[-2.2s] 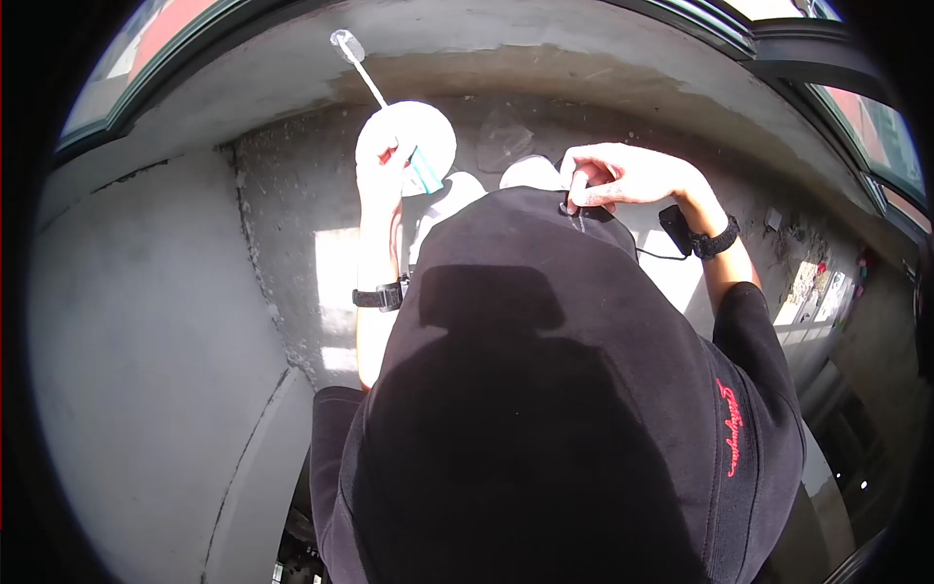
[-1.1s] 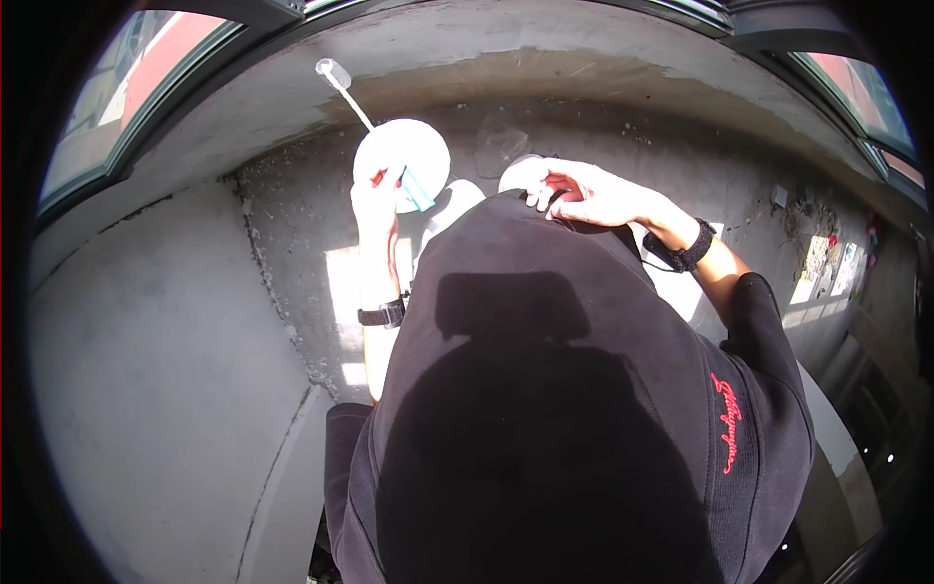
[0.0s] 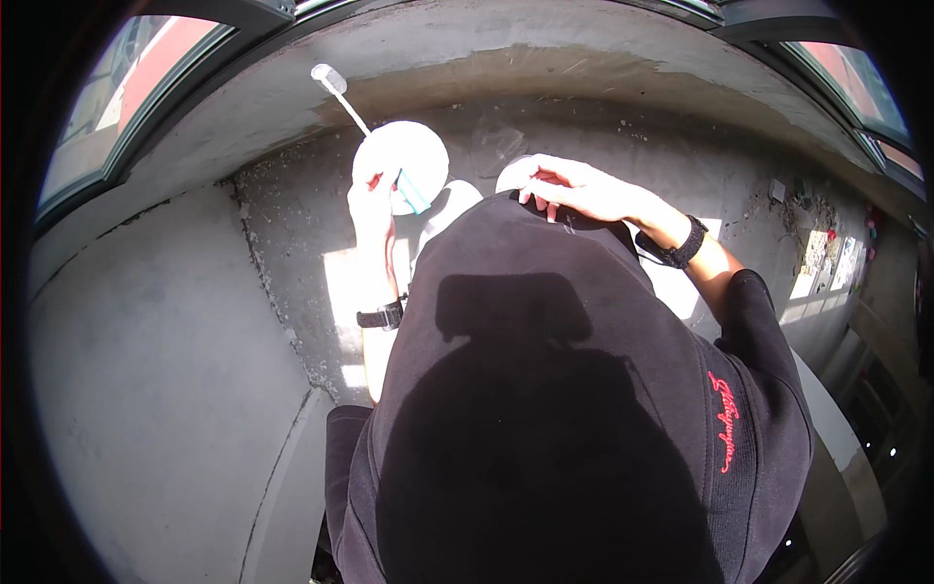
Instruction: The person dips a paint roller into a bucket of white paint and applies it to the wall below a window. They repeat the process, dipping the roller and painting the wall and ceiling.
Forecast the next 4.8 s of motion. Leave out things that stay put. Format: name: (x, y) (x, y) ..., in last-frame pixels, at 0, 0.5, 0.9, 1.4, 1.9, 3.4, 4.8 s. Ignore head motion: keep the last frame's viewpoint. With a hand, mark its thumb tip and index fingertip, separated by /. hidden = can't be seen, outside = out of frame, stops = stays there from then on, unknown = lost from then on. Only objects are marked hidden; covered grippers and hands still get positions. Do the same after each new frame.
right hand: (535, 189)/(529, 193) (539, 187)/(528, 190) (540, 190)/(532, 191) (553, 212)/(530, 180) (560, 221)/(529, 190) (554, 211)/(531, 183) (550, 202)/(530, 174)

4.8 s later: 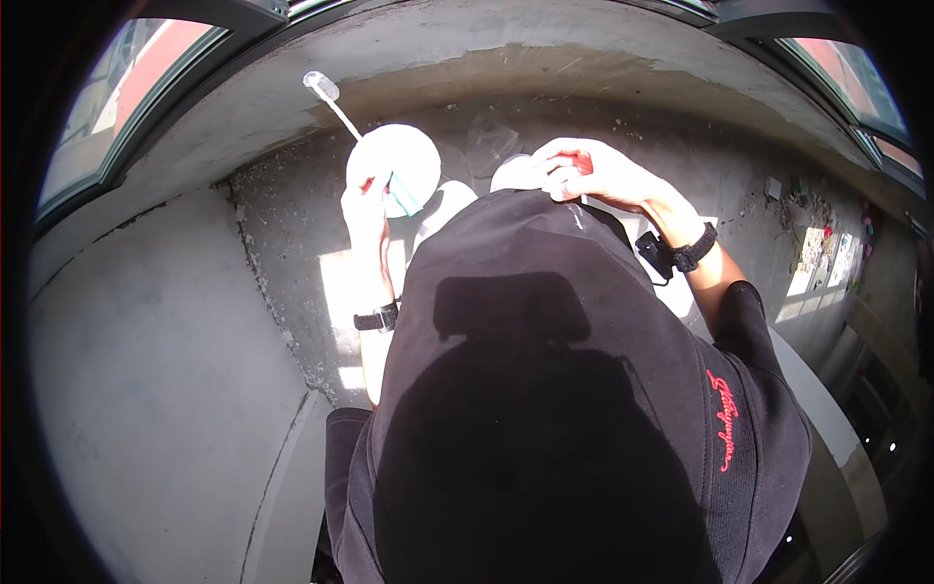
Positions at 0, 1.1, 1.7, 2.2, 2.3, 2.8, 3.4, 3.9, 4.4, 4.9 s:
small white paint bucket: (394, 169) (389, 172) (395, 165) (388, 166) (384, 168) (372, 170) (370, 178) (368, 177) (353, 186) (353, 159)
small paint roller with blue handle: (360, 140) (355, 145) (361, 139) (354, 138) (351, 139) (349, 140) (349, 145) (348, 134) (362, 122) (446, 110)
left hand: (384, 169)/(383, 163) (379, 172)/(377, 166) (382, 169)/(380, 162) (377, 165)/(374, 158) (375, 166)/(373, 160) (379, 165)/(364, 152) (380, 164)/(370, 155) (366, 171)/(360, 163) (348, 183)/(346, 172) (354, 165)/(347, 154)
right hand: (558, 194)/(536, 166) (582, 175)/(553, 148) (582, 180)/(565, 156) (587, 201)/(566, 174) (577, 194)/(558, 171) (402, 188)/(396, 165) (393, 191)/(385, 175) (411, 163)/(409, 156) (402, 146)/(422, 145) (497, 133)/(510, 134)

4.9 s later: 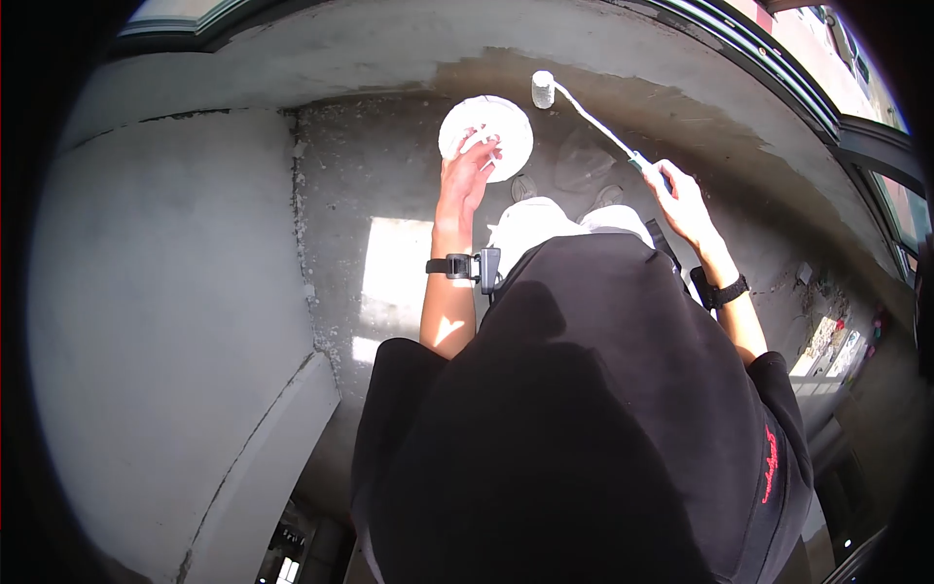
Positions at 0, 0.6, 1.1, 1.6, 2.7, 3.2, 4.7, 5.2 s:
small white paint bucket: (486, 139) (519, 137) (577, 143) (622, 154) (631, 137) (610, 124) (596, 135) (604, 136)
small paint roller with blue handle: (604, 133) (609, 158) (619, 180) (650, 176) (688, 184) (723, 167) (765, 155) (722, 136)
left hand: (491, 146)/(477, 131) (501, 111)/(499, 110) (565, 124)/(563, 126) (612, 130)/(611, 132) (628, 111)/(625, 114) (591, 96)/(593, 100) (572, 109)/(575, 112) (578, 111)/(583, 116)
right hand: (647, 174)/(652, 178) (652, 192)/(667, 189) (642, 200)/(653, 199) (659, 192)/(662, 188) (713, 221)/(725, 218) (727, 209)/(727, 210) (751, 163)/(735, 163) (706, 151)/(694, 158)

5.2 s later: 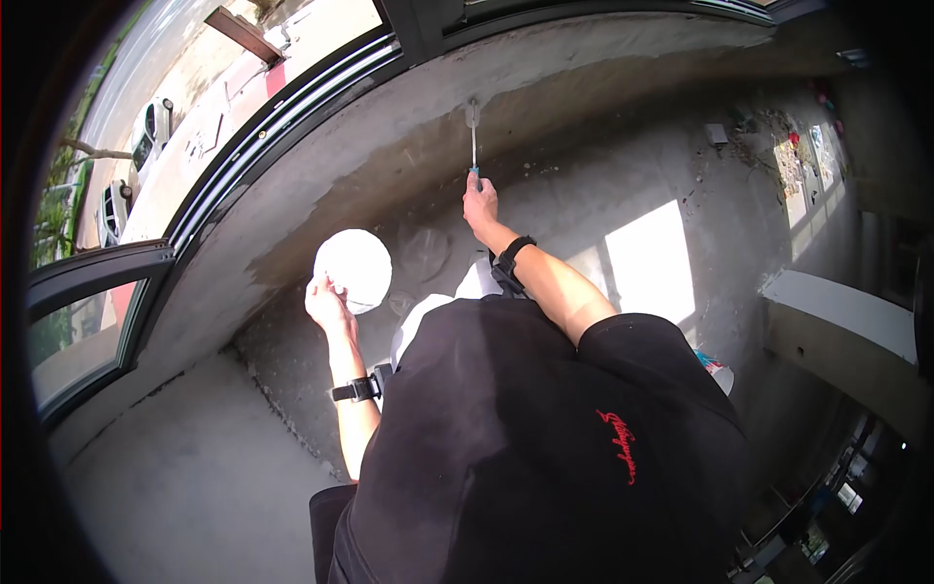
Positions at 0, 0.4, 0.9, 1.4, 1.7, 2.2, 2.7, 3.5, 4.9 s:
small paint roller with blue handle: (474, 146) (454, 158) (492, 136) (452, 154) (478, 143) (550, 114) (575, 86) (534, 113) (544, 106)
right hand: (471, 173)/(471, 188) (454, 184)/(456, 200) (490, 154)/(483, 173) (450, 180)/(448, 199) (477, 164)/(470, 185) (545, 127)/(535, 143) (565, 104)/(556, 119) (531, 139)/(525, 158) (540, 131)/(538, 147)

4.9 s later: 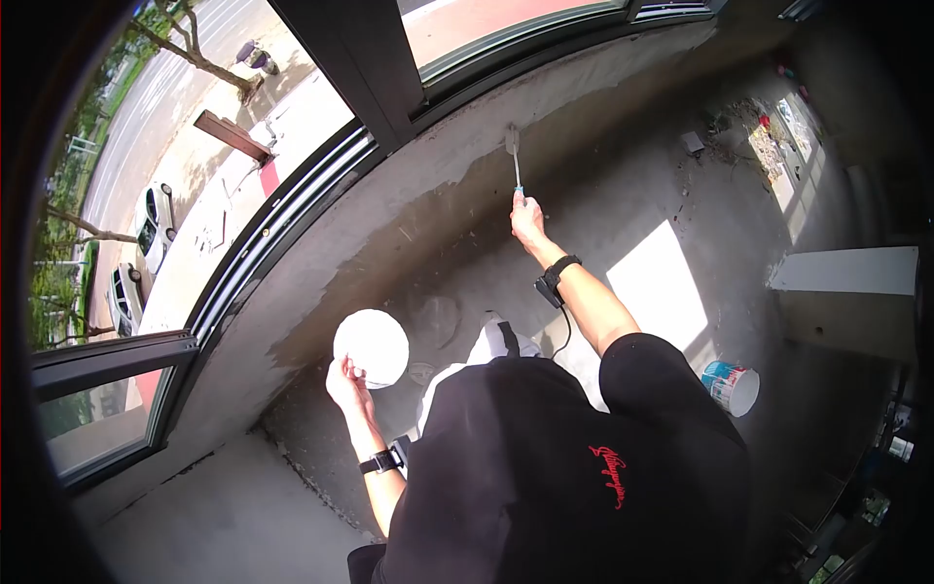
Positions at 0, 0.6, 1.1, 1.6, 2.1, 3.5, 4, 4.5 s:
small white paint bucket: (371, 349) (371, 351) (369, 353) (369, 346) (354, 351) (319, 387) (323, 376) (334, 385)
small paint roller with blue handle: (517, 166) (485, 191) (445, 232) (487, 196) (419, 260) (431, 226) (440, 212) (450, 208)
left hand: (341, 357)/(346, 357) (342, 358)/(346, 358) (341, 358)/(345, 359) (342, 351)/(345, 352) (331, 352)/(334, 352) (303, 386)/(306, 385) (309, 377)/(313, 375) (314, 387)/(319, 384)
right hand: (517, 191)/(519, 207) (485, 215)/(487, 234) (457, 254)/(467, 270) (483, 217)/(486, 233) (422, 279)/(427, 298) (442, 224)/(436, 235) (461, 214)/(461, 224) (453, 202)/(449, 206)

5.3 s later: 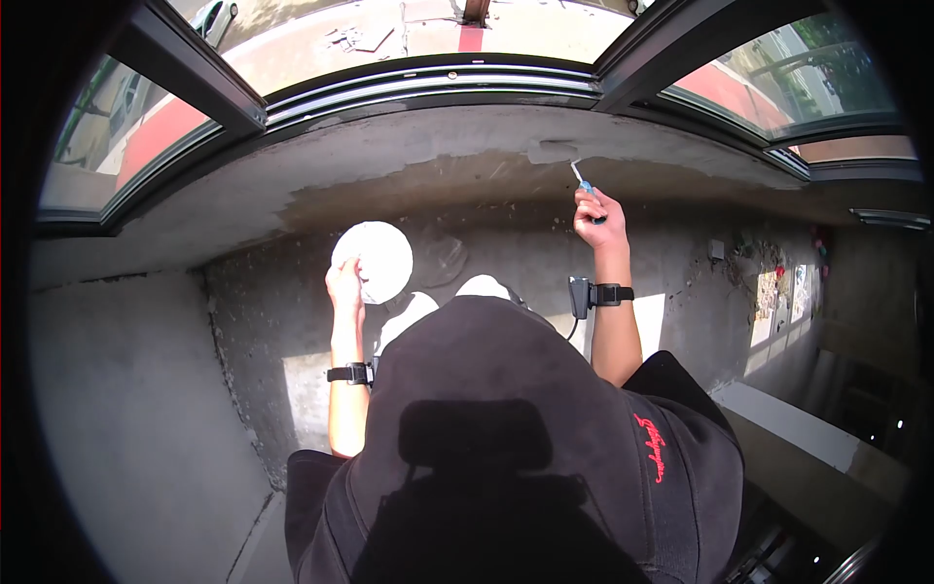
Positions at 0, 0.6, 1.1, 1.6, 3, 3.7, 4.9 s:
small white paint bucket: (372, 263) (361, 271) (370, 260) (360, 260) (373, 254) (380, 247) (387, 240)
small paint roller with blue handle: (578, 174) (548, 168) (566, 157) (533, 174) (545, 174) (547, 170) (546, 181)
left hand: (354, 256)/(359, 257) (347, 264)/(351, 265) (352, 257)/(355, 258) (347, 257)/(351, 256) (360, 247)/(365, 249) (368, 240)/(371, 244) (374, 231)/(379, 232)
right hand: (591, 187)/(595, 194) (560, 176)/(566, 178) (584, 170)/(590, 176) (541, 167)/(546, 174) (547, 165)/(553, 171) (554, 162)/(561, 170) (550, 169)/(557, 177)

